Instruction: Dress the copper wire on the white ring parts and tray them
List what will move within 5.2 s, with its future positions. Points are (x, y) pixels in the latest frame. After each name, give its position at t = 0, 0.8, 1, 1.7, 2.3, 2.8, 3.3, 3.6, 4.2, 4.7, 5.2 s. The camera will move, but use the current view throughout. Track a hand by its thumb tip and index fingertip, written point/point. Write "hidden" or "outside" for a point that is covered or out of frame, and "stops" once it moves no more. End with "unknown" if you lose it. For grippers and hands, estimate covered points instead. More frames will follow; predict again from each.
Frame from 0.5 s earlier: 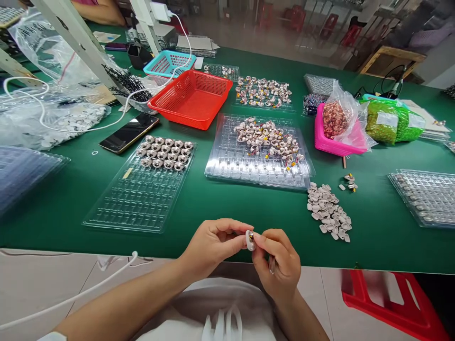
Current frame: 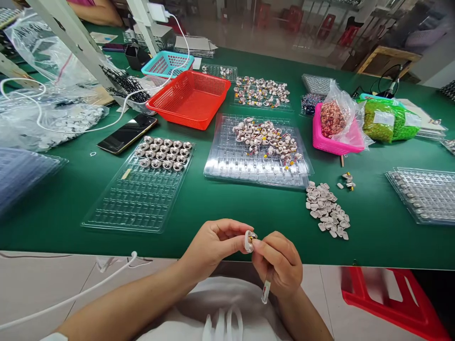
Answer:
white ring part with copper wire: (250, 241) (247, 235) (252, 229) (249, 224) (246, 224) (244, 227) (242, 226) (249, 230) (246, 225) (247, 233) (247, 234)
metal tweezers: (267, 284) (252, 272) (260, 264) (321, 221) (266, 235) (276, 230) (252, 250) (230, 266) (276, 237) (274, 234) (272, 236)
left hand: (254, 240)/(254, 233) (252, 235)/(250, 230) (257, 231)/(253, 226) (253, 228)/(251, 224) (253, 224)/(250, 221) (249, 225)/(248, 224) (248, 225)/(246, 222) (251, 228)/(251, 224) (250, 225)/(248, 221) (250, 231)/(251, 227) (247, 232)/(252, 228)
right hand: (257, 247)/(252, 245) (255, 245)/(251, 240) (260, 252)/(253, 237) (316, 214)/(313, 216) (257, 231)/(252, 218) (257, 234)/(257, 230) (254, 243)/(246, 231) (244, 249)/(230, 241) (259, 234)/(258, 227) (256, 234)/(254, 232) (253, 235)/(253, 230)

